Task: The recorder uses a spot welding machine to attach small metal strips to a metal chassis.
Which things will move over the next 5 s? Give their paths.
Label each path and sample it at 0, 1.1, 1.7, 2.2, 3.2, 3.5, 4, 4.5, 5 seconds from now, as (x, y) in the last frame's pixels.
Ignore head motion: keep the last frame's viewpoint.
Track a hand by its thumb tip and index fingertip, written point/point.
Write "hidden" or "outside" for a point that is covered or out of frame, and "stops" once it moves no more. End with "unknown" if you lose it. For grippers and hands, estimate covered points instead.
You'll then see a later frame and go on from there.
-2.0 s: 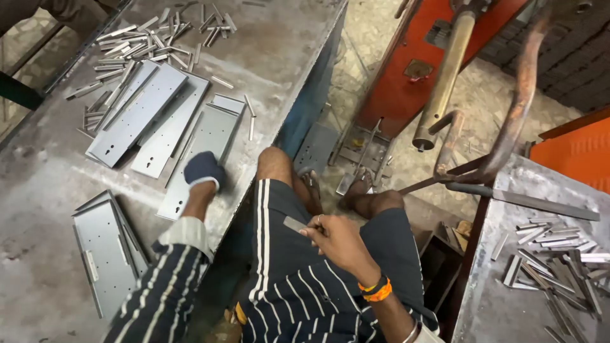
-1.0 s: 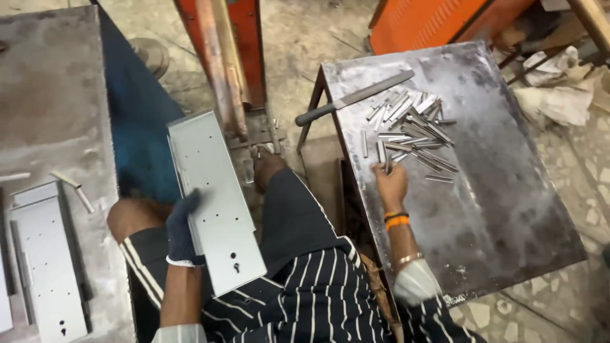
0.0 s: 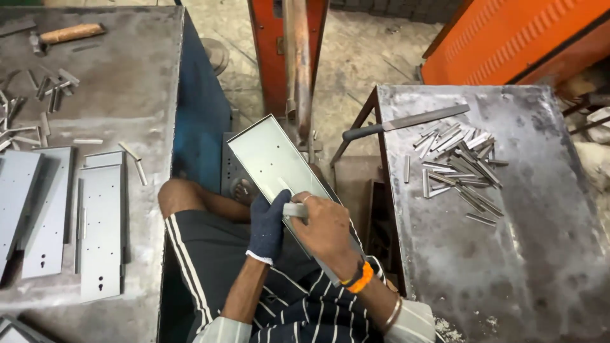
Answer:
grey sheet-metal chassis: (291, 191) (272, 186) (281, 184) (275, 158) (269, 171) (146, 249) outside outside outside
flat metal spacer gauge: (296, 210) (314, 176) (317, 169) (317, 167) hidden hidden (178, 282) (190, 259) (211, 239)
small metal strip: (284, 186) (301, 158) (307, 153) (308, 150) (304, 145) (248, 190) (137, 277) outside outside
left hand: (285, 194)/(289, 192) (280, 187)/(278, 173) (280, 176)/(281, 163) (271, 143)/(270, 130) (263, 169)/(267, 159) (164, 238)/(161, 234) outside (83, 296)/(57, 294) (102, 223)/(69, 220)
right hand: (290, 210)/(296, 203) (306, 173)/(310, 150) (310, 168)/(317, 167) (311, 170)/(317, 142) (294, 171)/(314, 179) (217, 244)/(234, 242) (189, 282)/(199, 286) (199, 260)/(206, 265) (220, 239)/(220, 238)

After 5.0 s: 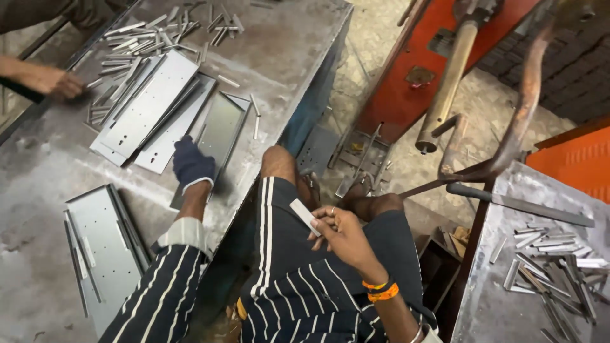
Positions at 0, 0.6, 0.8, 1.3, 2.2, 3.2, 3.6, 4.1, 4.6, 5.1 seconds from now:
grey sheet-metal chassis: (212, 148) (290, 149) (323, 178) (387, 216) (380, 216) (407, 215) (417, 205) (420, 167) (415, 182) (267, 240)
flat metal spacer gauge: (305, 216) (462, 235) (506, 260) (504, 255) (418, 233) (456, 217) (465, 217) (457, 196) (380, 213) (313, 227)
small metal strip: hidden hidden hidden hidden hidden (448, 197) (459, 192) (458, 156) (452, 172) (287, 218)
left hand: (213, 153)/(192, 138) (288, 165)/(287, 140) (315, 172)/(326, 156) (388, 201)/(388, 198) (386, 221)/(388, 211) (421, 207)/(418, 189) (431, 193)/(427, 170) (431, 154)/(432, 137) (415, 182)/(418, 168) (257, 234)/(245, 213)
right hand: (314, 221)/(311, 219) (450, 242)/(459, 237) (485, 264)/(493, 268) (491, 246)/(497, 254) (415, 231)/(427, 216) (451, 212)/(455, 225) (454, 213)/(466, 230) (454, 205)/(469, 179) (441, 223)/(454, 205) (286, 235)/(295, 238)

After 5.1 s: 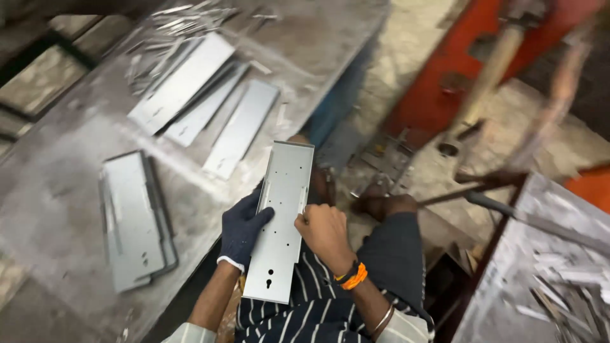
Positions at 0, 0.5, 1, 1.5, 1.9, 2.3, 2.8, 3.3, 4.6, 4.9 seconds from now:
grey sheet-metal chassis: (280, 221) (170, 204) (161, 213) (146, 210) (176, 188) stops
grey sheet-metal chassis: (242, 129) (242, 129) (242, 129) (242, 129) (253, 127) (251, 128) (316, 150) (397, 214) (409, 212) (397, 208)
flat metal spacer gauge: (327, 211) (269, 217) (299, 211) (316, 205) (322, 202) (327, 198) (392, 186) (527, 292) (424, 228) (436, 210)
small metal strip: (302, 200) (178, 179) (181, 182) (184, 184) (186, 185) (186, 185) (186, 185) hidden hidden hidden
small metal strip: hidden hidden hidden hidden hidden hidden hidden (525, 263) (421, 210) (417, 212)
left hand: (271, 212)/(262, 192) (157, 206)/(138, 198) (211, 190)/(192, 181) (179, 181)/(161, 175) (250, 146)/(220, 128) (255, 141)/(236, 141) (311, 137)/(315, 135) (399, 194)/(400, 193) (414, 220)/(414, 219) (401, 214)/(403, 212)
right hand: (299, 217)/(308, 221) (268, 233)/(277, 236) (300, 222)/(313, 232) (316, 213)/(329, 227) (324, 212)/(334, 222) (325, 206)/(336, 219) (395, 198)/(388, 200) (510, 275)/(510, 286) (421, 234)/(432, 230) (435, 214)/(439, 213)

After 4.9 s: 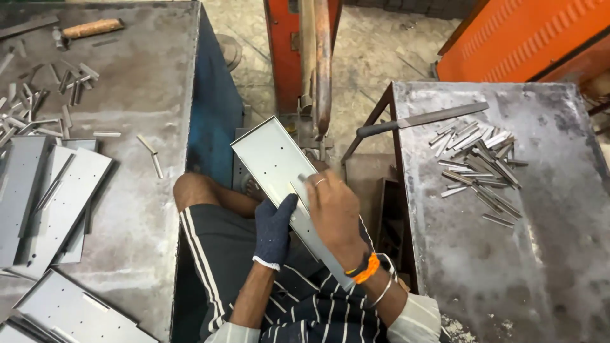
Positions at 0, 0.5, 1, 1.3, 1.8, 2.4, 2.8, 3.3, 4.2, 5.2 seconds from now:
grey sheet-metal chassis: (291, 193) (284, 203) (295, 184) (305, 181) (304, 186) (285, 139) (292, 140) (266, 175) (76, 340) outside
flat metal spacer gauge: (307, 181) (320, 188) (333, 172) (338, 161) (333, 163) (327, 152) hidden hidden (213, 270) (213, 254)
small metal strip: (296, 191) (306, 176) (322, 154) (327, 147) (326, 156) (310, 112) (320, 112) (300, 149) hidden (52, 342)
left hand: (293, 199)/(296, 194) (278, 202)/(284, 195) (303, 190)/(301, 175) (305, 174)/(305, 161) (302, 176)/(302, 164) (285, 128)/(285, 118) (288, 133)/(288, 123) (262, 175)/(261, 162) (126, 287)/(108, 272) (96, 212)/(90, 208)
right hand: (308, 185)/(312, 182) (309, 189)/(314, 171) (326, 171)/(331, 152) (329, 157)/(335, 149) (327, 162)/(342, 178) (325, 163)/(329, 137) (330, 166)/(339, 163) (294, 170)/(313, 182) (220, 279)/(241, 276) (224, 258)/(235, 264)

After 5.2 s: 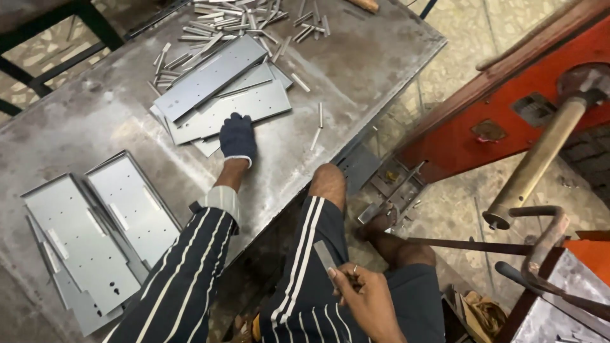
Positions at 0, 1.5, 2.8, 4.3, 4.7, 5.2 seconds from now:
grey sheet-metal chassis: (232, 112) (369, 220) (429, 292) (511, 316) (513, 314) (546, 266)
flat metal spacer gauge: (325, 257) (464, 312) (449, 313) (543, 316) (538, 313) hidden
small metal strip: hidden hidden (441, 285) (541, 297) (535, 292) (570, 246)
left hand: (250, 131)/(249, 125) (376, 187)/(380, 188) (424, 278)/(425, 270) (497, 283)/(492, 258) (502, 282)/(500, 253) (535, 234)/(538, 215)
right hand: (334, 271)/(334, 282) (459, 327)/(461, 319) (439, 317)/(452, 312) (539, 311)/(544, 299) (532, 305)/(532, 314) (537, 304)/(559, 282)

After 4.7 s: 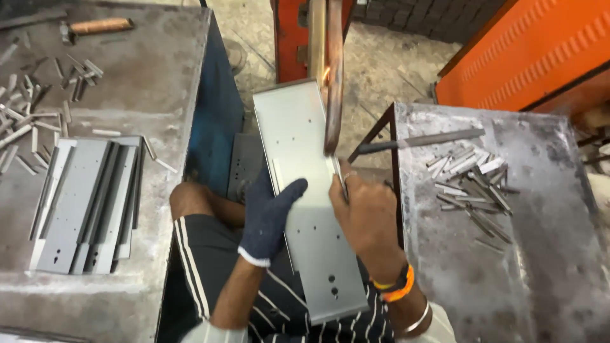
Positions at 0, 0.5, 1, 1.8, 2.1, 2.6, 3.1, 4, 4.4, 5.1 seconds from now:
grey sheet-metal chassis: (309, 200) (305, 150) (303, 193) (96, 326) outside outside outside hidden hidden hidden
grey sheet-metal chassis: hidden hidden hidden hidden hidden (104, 195) (108, 201) (279, 199) (294, 217) (302, 208)
flat metal spacer gauge: (342, 181) hidden hidden (203, 277) (204, 276) (223, 252) (225, 246) (422, 218) (391, 217) (321, 215)
small metal strip: (332, 169) (327, 120) (332, 172) hidden hidden hidden hidden hidden hidden hidden
small metal strip: hidden hidden hidden hidden hidden hidden hidden hidden (455, 194) (307, 205)
left hand: (302, 181)/(297, 160) (299, 130)/(298, 114) (298, 177)/(295, 154) (88, 324)/(79, 334) outside (114, 215)/(90, 213) (107, 200)/(98, 204) (262, 199)/(275, 195) (273, 204)/(283, 201) (304, 213)/(306, 206)
right hand: (333, 180)/(343, 184) (337, 175)/(344, 148) (330, 223)/(340, 207) (209, 287)/(226, 283) (210, 284)/(229, 282) (230, 262)/(252, 264) (231, 256)/(250, 258) (404, 216)/(409, 222) (448, 196)/(456, 198) (316, 218)/(324, 209)

